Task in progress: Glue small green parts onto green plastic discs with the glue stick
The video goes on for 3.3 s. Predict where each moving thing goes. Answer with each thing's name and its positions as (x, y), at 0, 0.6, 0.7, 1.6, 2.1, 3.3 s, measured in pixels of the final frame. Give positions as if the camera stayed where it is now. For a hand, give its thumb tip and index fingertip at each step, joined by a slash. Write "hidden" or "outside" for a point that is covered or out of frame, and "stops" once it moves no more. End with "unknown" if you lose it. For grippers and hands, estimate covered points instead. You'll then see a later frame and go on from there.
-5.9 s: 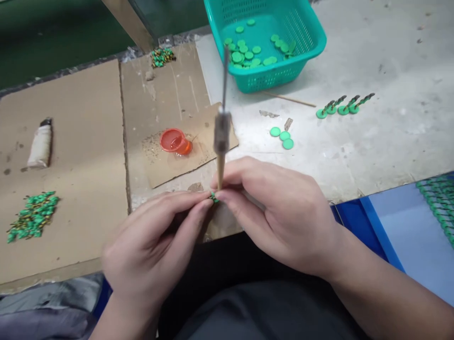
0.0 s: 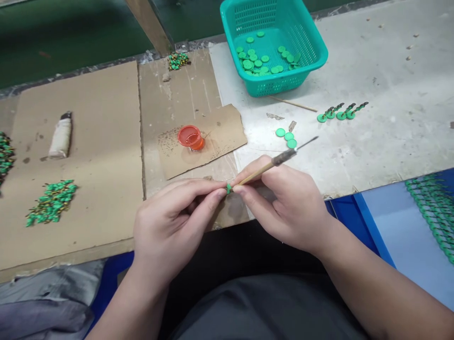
wooden-handled needle tool: (275, 161) (258, 167) (243, 167) (288, 155) (278, 167) (317, 187)
green figurine on disc base: (228, 189) hidden hidden (208, 212) hidden (277, 141)
left hand: (219, 191)/(225, 188) (217, 192)/(225, 190) (217, 191)/(224, 190) (208, 200)/(205, 204) unknown
right hand: (237, 190)/(238, 197) (231, 189)/(232, 201) (229, 188)/(230, 202) (258, 177)/(262, 181) (253, 184)/(257, 190) (289, 197)/(292, 204)

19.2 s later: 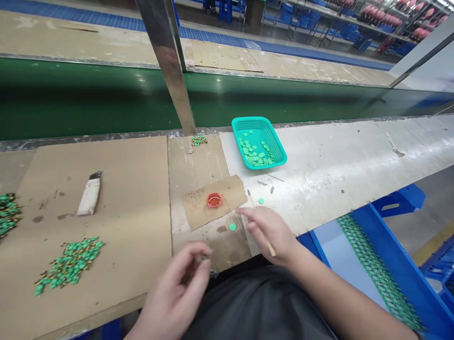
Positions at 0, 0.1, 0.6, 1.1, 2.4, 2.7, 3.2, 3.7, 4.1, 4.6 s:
thin wooden glue stick: (261, 234) (273, 221) (266, 198) (245, 203) (242, 203) (242, 205) (241, 203) (250, 216) (269, 249) (263, 244)
left hand: (206, 256)/(210, 255) (216, 256)/(229, 245) (222, 253)/(233, 233) (220, 260)/(233, 237) (223, 258)/(232, 236) (220, 262)/(231, 241) (218, 260)/(231, 242) (219, 259)/(231, 236) (221, 258)/(233, 235) (224, 255)/(232, 232)
right hand: (248, 222)/(236, 216) (259, 214)/(247, 208) (248, 200)/(238, 200) (220, 203)/(215, 207) (221, 202)/(216, 208) (219, 203)/(216, 209) (220, 202)/(216, 208) (226, 211)/(221, 213) (246, 236)/(238, 236) (242, 231)/(235, 233)

